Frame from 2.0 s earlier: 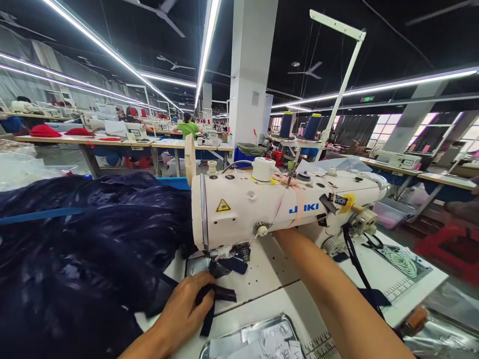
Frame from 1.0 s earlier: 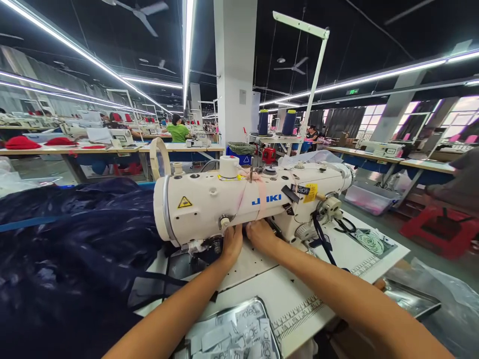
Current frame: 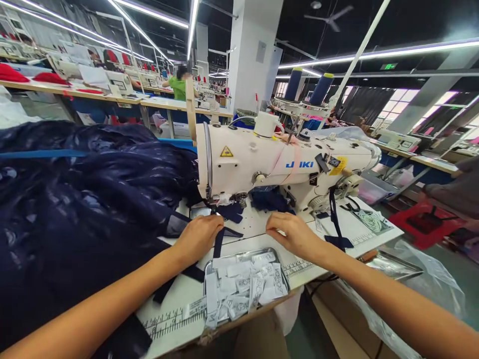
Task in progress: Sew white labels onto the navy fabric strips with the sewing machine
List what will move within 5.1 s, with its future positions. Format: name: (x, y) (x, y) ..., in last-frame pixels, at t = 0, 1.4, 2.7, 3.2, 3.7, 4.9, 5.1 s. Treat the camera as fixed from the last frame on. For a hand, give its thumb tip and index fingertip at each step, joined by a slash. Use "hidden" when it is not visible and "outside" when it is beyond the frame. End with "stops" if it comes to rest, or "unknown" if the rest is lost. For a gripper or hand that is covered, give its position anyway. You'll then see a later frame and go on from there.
navy fabric strip: (221, 234) (206, 250) (202, 211) (214, 230) (215, 233) stops
small navy fabric tab: hidden hidden hidden (232, 216) (230, 217) (219, 222) (218, 222)
left hand: (220, 225)/(220, 233) (220, 228)/(213, 241) (196, 214)/(200, 219) (211, 234)/(208, 239) (211, 237)/(207, 241) stops
right hand: (268, 229)/(268, 235) (220, 228)/(225, 231) (271, 200)/(270, 197) (244, 215)/(242, 216) (236, 230)/(239, 234) (219, 228)/(218, 235) (219, 234)/(214, 237)

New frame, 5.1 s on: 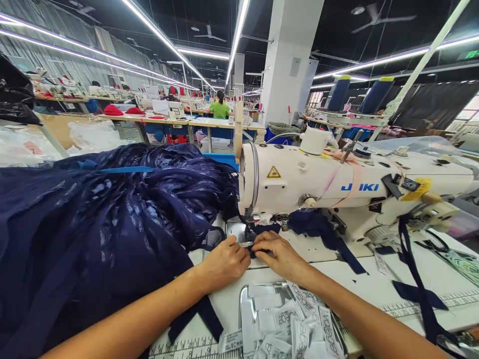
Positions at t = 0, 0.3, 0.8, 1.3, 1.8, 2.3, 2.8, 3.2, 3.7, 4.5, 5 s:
navy fabric strip: (250, 252) (250, 251) (251, 236) (251, 236) (251, 234) (253, 232) (243, 235) (244, 235) (247, 231) stops
small navy fabric tab: (254, 239) (254, 247) (249, 230) (248, 230) (248, 229) (252, 229) (250, 233) (251, 232) (254, 229) (254, 231) (262, 238)
left hand: (246, 256)/(244, 259) (242, 259)/(237, 261) (249, 254)/(250, 257) (248, 251)/(251, 256) (248, 247)/(251, 252) (247, 245)/(250, 251) (231, 239)/(242, 233) (237, 247)/(249, 243) (234, 248)/(249, 243) (235, 237)/(241, 234) (236, 230)/(242, 225)
right hand: (256, 252)/(250, 255) (261, 260)/(253, 262) (265, 242)/(252, 237) (265, 241)/(251, 237) (266, 237)/(251, 232) (265, 236)/(251, 230) (256, 250)/(249, 241) (261, 245)/(250, 243) (260, 245)/(250, 242) (259, 238)/(254, 227) (271, 253)/(266, 248)

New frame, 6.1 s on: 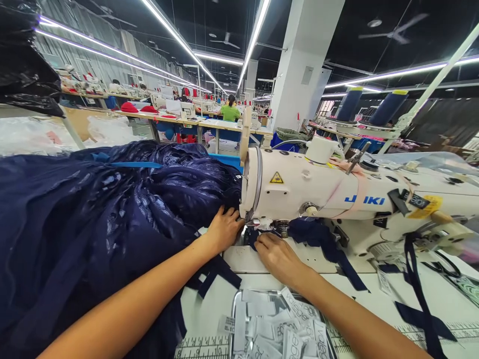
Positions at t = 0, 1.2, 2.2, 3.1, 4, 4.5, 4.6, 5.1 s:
navy fabric strip: hidden (177, 305) hidden (228, 268) (248, 241) (247, 253) (246, 255) (241, 257)
white printed label: hidden hidden (293, 283) (247, 248) hidden hidden hidden (239, 249)
bunch of small navy fabric pieces: (308, 231) (308, 231) (308, 231) (308, 231) (297, 224) (299, 226) (300, 228) (308, 231)
small navy fabric tab: (254, 239) (261, 240) (270, 238) (270, 238) (270, 238) (270, 238) (270, 238) hidden
small navy fabric tab: hidden hidden hidden hidden hidden hidden (295, 226) (253, 248)
left hand: (236, 226)/(241, 225) (138, 315)/(156, 320) unknown
right hand: (262, 250)/(258, 251) (272, 248)/(270, 247) (293, 271)/(294, 279) (250, 245)/(253, 252) (311, 230)/(301, 224) (309, 229)/(300, 228) (308, 231)/(299, 229) (258, 246)/(247, 245)

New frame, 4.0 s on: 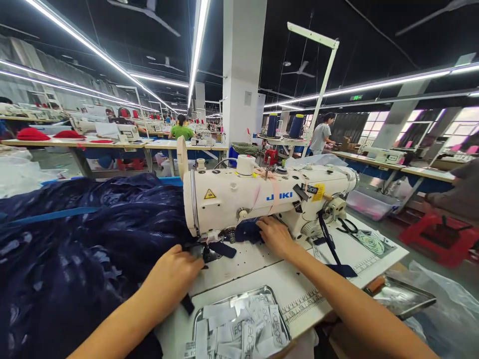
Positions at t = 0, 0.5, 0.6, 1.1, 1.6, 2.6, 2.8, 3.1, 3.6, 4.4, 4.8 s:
navy fabric strip: (204, 261) (207, 275) (206, 277) (201, 281) (201, 279) (207, 277) (206, 277) (206, 276) (206, 274) (210, 260) (210, 257)
small navy fabric tab: hidden hidden (247, 234) (213, 268) (212, 264) (211, 269) (211, 266) (210, 262) (209, 263) (208, 254) (208, 253)
left hand: (197, 271)/(198, 282) (203, 280)/(200, 285) (203, 282)/(200, 286) (200, 284)/(194, 295) (199, 283)/(195, 293) (202, 280)/(200, 289) (199, 284)/(195, 291) (199, 293)/(199, 297) (200, 290)/(200, 297) (209, 275)/(213, 279) (210, 271)/(213, 274)
right hand: (261, 233)/(254, 230) (259, 233)/(253, 234) (257, 235)/(251, 235) (217, 263)/(207, 267) (217, 266)/(217, 273) (214, 275)/(208, 279) (220, 281)/(211, 284) (219, 276)/(209, 278) (219, 273)/(206, 276) (224, 263)/(210, 261) (224, 259)/(209, 260)

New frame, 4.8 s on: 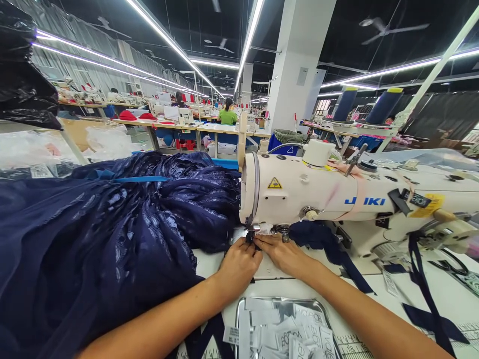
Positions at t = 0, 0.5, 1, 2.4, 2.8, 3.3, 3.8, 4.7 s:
navy fabric strip: (252, 242) (252, 239) (242, 244) (248, 241) (248, 239) (245, 237) (245, 234) (245, 239)
small navy fabric tab: (251, 237) (251, 236) (252, 241) (256, 240) (253, 237) (255, 238) (261, 241) (257, 244)
left hand: (252, 256)/(254, 260) (249, 248)/(253, 257) (227, 239)/(233, 246) (235, 260)/(250, 253) (235, 258)/(249, 250) (238, 246)/(241, 244) (238, 240)/(242, 236) (240, 239)/(243, 235)
right hand: (267, 248)/(251, 244) (266, 244)/(252, 239) (257, 260)/(252, 251) (262, 255)/(252, 252) (258, 256)/(251, 246) (260, 245)/(255, 234) (273, 255)/(267, 255) (268, 255)/(264, 261)

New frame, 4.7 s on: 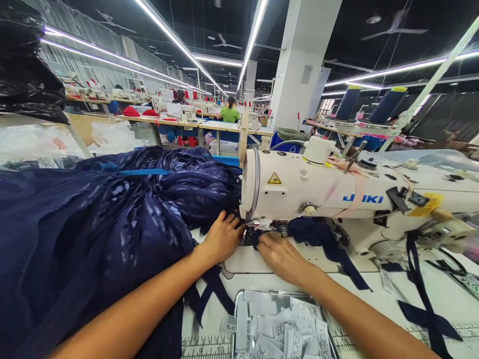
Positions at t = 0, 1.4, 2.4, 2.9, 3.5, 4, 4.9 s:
navy fabric strip: hidden hidden (227, 250) (272, 255) (243, 249) (241, 253) (240, 271)
small navy fabric tab: (256, 238) (259, 237) (271, 236) (271, 236) (271, 236) (271, 236) hidden
left hand: (240, 234)/(243, 230) (163, 259)/(165, 266) (215, 250)/(208, 258) (267, 253)/(271, 260) (249, 244)/(244, 250) (253, 251)/(246, 256) (260, 250)/(249, 264)
right hand: (266, 250)/(262, 255) (267, 249)/(266, 255) (233, 234)/(226, 229) (278, 250)/(269, 240) outside/(248, 348) outside (257, 246)/(257, 252)

